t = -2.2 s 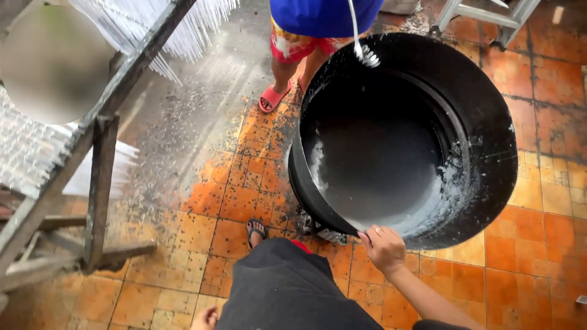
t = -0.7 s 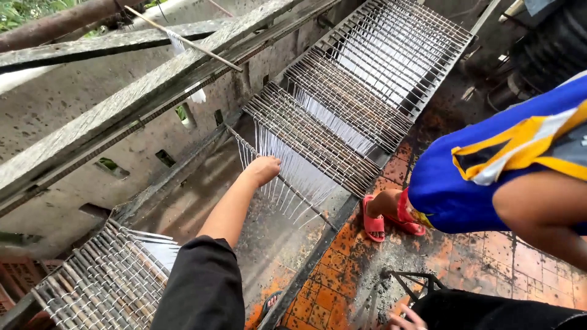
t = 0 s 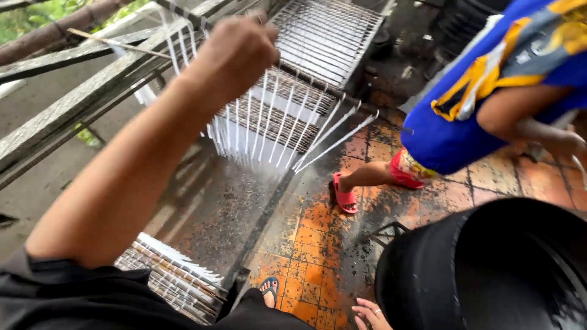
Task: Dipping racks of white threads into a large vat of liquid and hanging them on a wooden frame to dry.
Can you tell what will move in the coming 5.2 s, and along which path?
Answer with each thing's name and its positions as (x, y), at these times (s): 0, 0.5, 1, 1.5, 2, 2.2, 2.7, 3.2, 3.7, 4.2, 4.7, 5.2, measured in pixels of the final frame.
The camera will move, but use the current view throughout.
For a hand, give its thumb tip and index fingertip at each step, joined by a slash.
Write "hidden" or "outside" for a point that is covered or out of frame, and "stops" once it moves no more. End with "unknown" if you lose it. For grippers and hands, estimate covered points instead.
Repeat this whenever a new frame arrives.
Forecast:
wooden rod with hanging white threads: (275, 96) (457, 176) outside outside outside outside (483, 289) (473, 277) (561, 294) outside outside outside
right hand: (356, 316)/(352, 308) outside outside outside outside outside outside outside outside outside outside outside

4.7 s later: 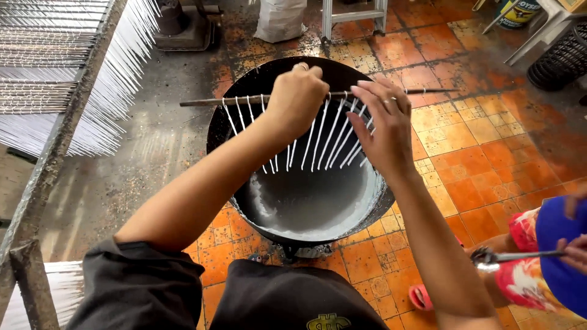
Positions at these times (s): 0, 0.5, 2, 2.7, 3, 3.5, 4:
wooden rod with hanging white threads: (319, 112) (330, 153) (313, 159) (317, 198) (317, 200) (314, 177) (313, 125)
left hand: (311, 94)/(314, 97) (327, 147)/(329, 134) (305, 163)/(303, 158) (306, 206)/(311, 206) (305, 209)/(310, 209) (304, 180)/(306, 182) (307, 110)/(307, 114)
right hand: (348, 111)/(354, 91) (344, 147)/(345, 138) (342, 202)/(342, 195) (340, 197)/(339, 193) (339, 197)/(337, 194) (340, 199)/(340, 200) (339, 205)/(340, 203)

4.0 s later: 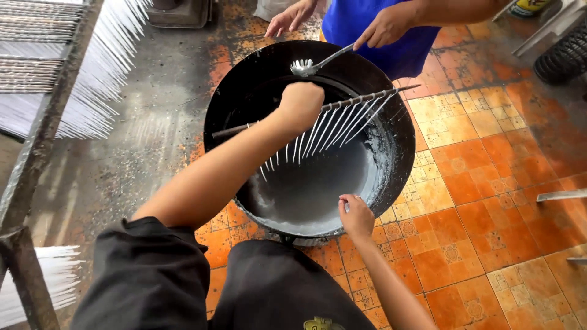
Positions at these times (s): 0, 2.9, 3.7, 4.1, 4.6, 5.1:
wooden rod with hanging white threads: (316, 119) (232, 111) outside outside outside outside
left hand: (311, 103)/(310, 108) (146, 257)/(151, 255) outside/(117, 303) outside outside outside/(181, 327)
right hand: (340, 202)/(341, 200) (286, 111)/(278, 74) outside/(291, 307) outside outside outside

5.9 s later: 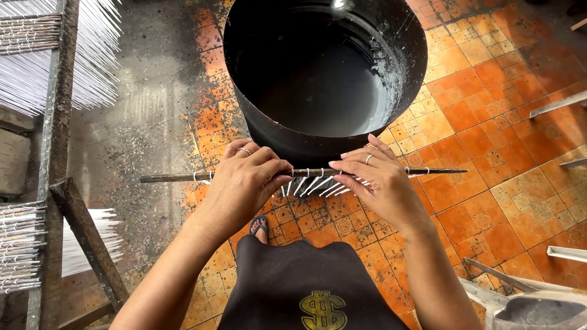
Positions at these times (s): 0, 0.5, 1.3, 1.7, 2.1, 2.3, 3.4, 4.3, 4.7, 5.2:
wooden rod with hanging white threads: (306, 176) (312, 180) (322, 183) (328, 199) (333, 208) (330, 210) (214, 179) (194, 188) (224, 180) (296, 55)
left hand: (291, 175)/(288, 169) (298, 180)/(293, 172) (283, 180)/(285, 171) (276, 248)/(268, 260) (234, 269)/(229, 278) (217, 272)/(215, 283) (129, 157)/(131, 144) (142, 174)/(146, 163) (202, 177)/(202, 171) (272, 50)/(254, 58)
right hand: (336, 177)/(332, 164) (343, 181)/(341, 172) (354, 185)/(350, 177) (359, 209)/(356, 195) (361, 216)/(359, 201) (358, 218)/(353, 204) (257, 190)/(254, 180) (227, 196)/(225, 186) (242, 182)/(239, 173) (442, 93)/(468, 67)

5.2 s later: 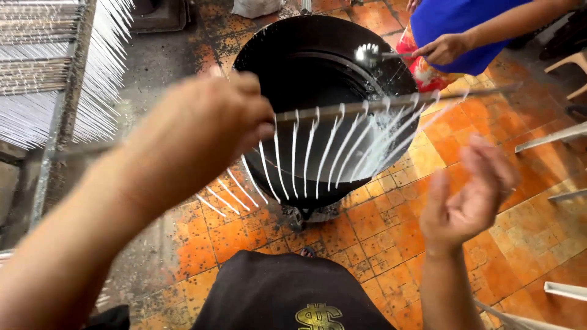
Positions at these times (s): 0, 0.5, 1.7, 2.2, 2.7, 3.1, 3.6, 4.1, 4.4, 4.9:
wooden rod with hanging white threads: (298, 133) (335, 31) (311, 120) (313, 114) (334, 66) (346, 40) (364, 44) (366, 41) (363, 48) (349, 60)
left hand: (275, 129)/(258, 134) (326, 24)/(318, 17) (303, 119)/(301, 120) (306, 114)/(306, 114) (317, 58)/(321, 62) (326, 16)/(335, 23) (337, 11)/(351, 6) (333, 15)/(347, 17) (332, 24)/(340, 32) (330, 41)/(330, 49)
right hand: (437, 171)/(460, 153) (411, 154)/(424, 144) (378, 151)/(373, 145) (377, 151)/(370, 148) (380, 154)/(374, 149) (374, 160)/(369, 155) (377, 164)/(369, 169) (420, 130)/(415, 127) (433, 113)/(424, 109) (390, 138)/(385, 136)

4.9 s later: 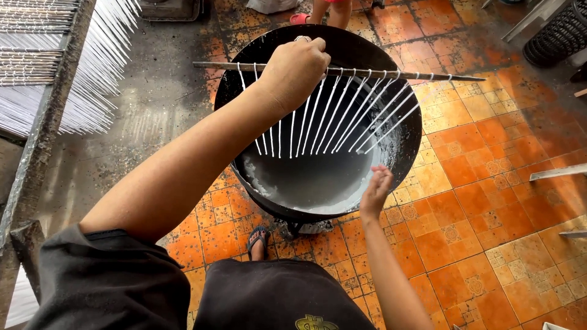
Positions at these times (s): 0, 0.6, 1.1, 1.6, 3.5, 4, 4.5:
wooden rod with hanging white threads: (335, 90) (317, 99) (311, 151) (316, 127) hidden hidden outside
left hand: (316, 67)/(314, 76) (303, 98)/(303, 98) (301, 153)/(300, 151) (304, 130)/(302, 128) unknown
right hand: (379, 172)/(375, 167) (349, 176)/(350, 172) (348, 177)/(348, 173) (348, 176)/(347, 174) (263, 243)/(257, 249) (233, 218)/(231, 212) (203, 174)/(206, 171)

